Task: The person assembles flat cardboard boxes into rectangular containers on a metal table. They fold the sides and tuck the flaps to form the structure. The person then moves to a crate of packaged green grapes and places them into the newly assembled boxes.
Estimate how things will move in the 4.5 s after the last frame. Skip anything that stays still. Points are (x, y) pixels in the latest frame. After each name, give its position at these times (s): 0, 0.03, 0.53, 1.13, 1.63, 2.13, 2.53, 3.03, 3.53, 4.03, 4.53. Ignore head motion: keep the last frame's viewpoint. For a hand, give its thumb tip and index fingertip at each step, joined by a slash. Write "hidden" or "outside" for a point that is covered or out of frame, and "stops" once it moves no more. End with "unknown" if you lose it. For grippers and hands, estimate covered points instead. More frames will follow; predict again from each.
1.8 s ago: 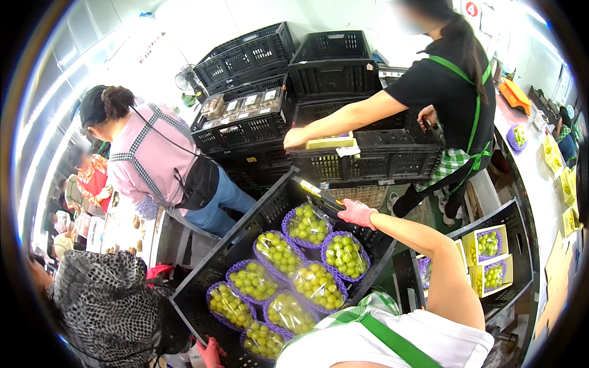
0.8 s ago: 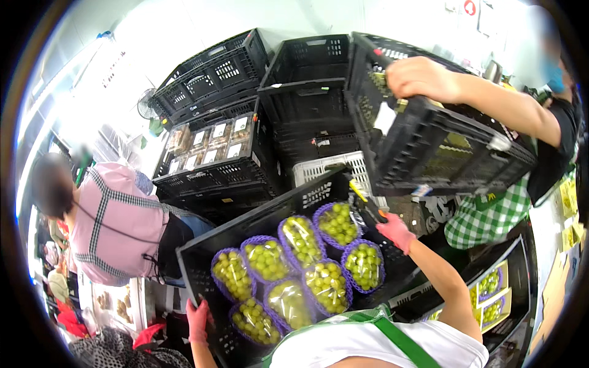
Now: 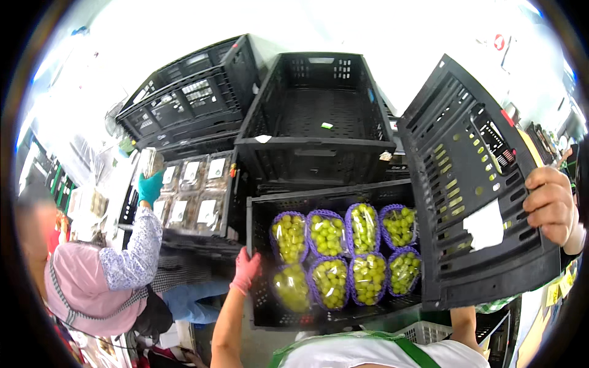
black crate with yellow grape boxes: (479, 189) (479, 189) (479, 189) (477, 207) (441, 308) outside outside outside outside (511, 352) (511, 352)
left hand: (257, 254)/(252, 251) (256, 252)/(252, 249) (272, 249)/(262, 231) (482, 119)/(470, 131) (294, 351)/(330, 306) unknown
right hand: (478, 225)/(478, 218) (491, 227)/(494, 221) (468, 289)/(466, 291) (546, 259)/(537, 261) (538, 316)/(547, 301) unknown

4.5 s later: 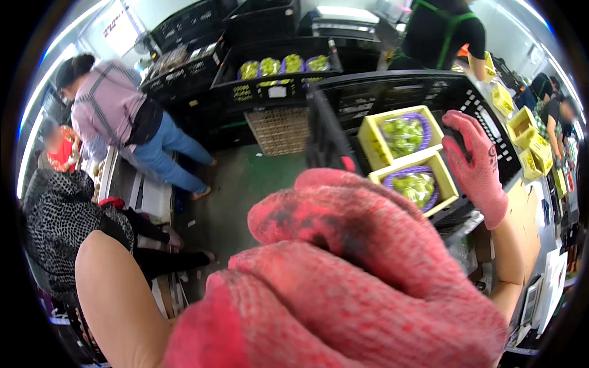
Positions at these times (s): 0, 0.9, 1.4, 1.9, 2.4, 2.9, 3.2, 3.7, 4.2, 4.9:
empty black folding crate: (262, 17) (263, 14) (263, 15) (245, 43) (244, 66) (242, 66) (246, 67) (257, 73) stops
left hand: (397, 203)/(402, 188) (245, 96)/(244, 89) (228, 86)/(228, 83) (197, 69)/(205, 71) (169, 82)/(178, 87) (172, 82)/(179, 87) (187, 77)/(191, 82) (238, 87)/(234, 95) (236, 91)/(233, 98) (237, 92)/(234, 99)
right hand: (449, 140)/(450, 117) (275, 21)/(275, 10) (269, 8)/(274, 4) (208, 75)/(217, 70) (295, 12)/(302, 18) (296, 14)/(297, 19) (296, 15)/(297, 21) (296, 17)/(296, 23) (293, 15)/(294, 23) (289, 17)/(290, 22)

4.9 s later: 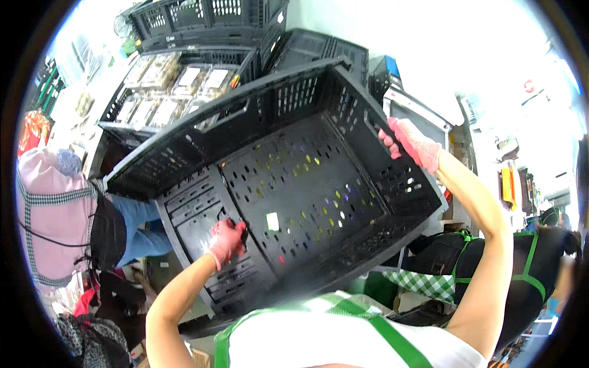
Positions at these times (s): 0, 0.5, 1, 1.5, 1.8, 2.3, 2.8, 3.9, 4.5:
empty black folding crate: (281, 198) (285, 198) (301, 197) (280, 209) (273, 217) (267, 217) (284, 214) (326, 78) (326, 78)
left hand: (244, 223)/(237, 232) (263, 224)/(252, 228) (386, 269)/(398, 244) (396, 272)/(391, 251) (274, 325)/(279, 300) (192, 280)/(184, 253) (184, 256)/(197, 249) (316, 154)/(326, 161) outside
right hand: (388, 121)/(384, 137) (393, 119)/(388, 133) (397, 125)/(394, 138) (326, 183)/(335, 179) (300, 206)/(312, 195) (298, 138)/(305, 135) (387, 201)/(397, 206) (318, 145)/(320, 134) outside

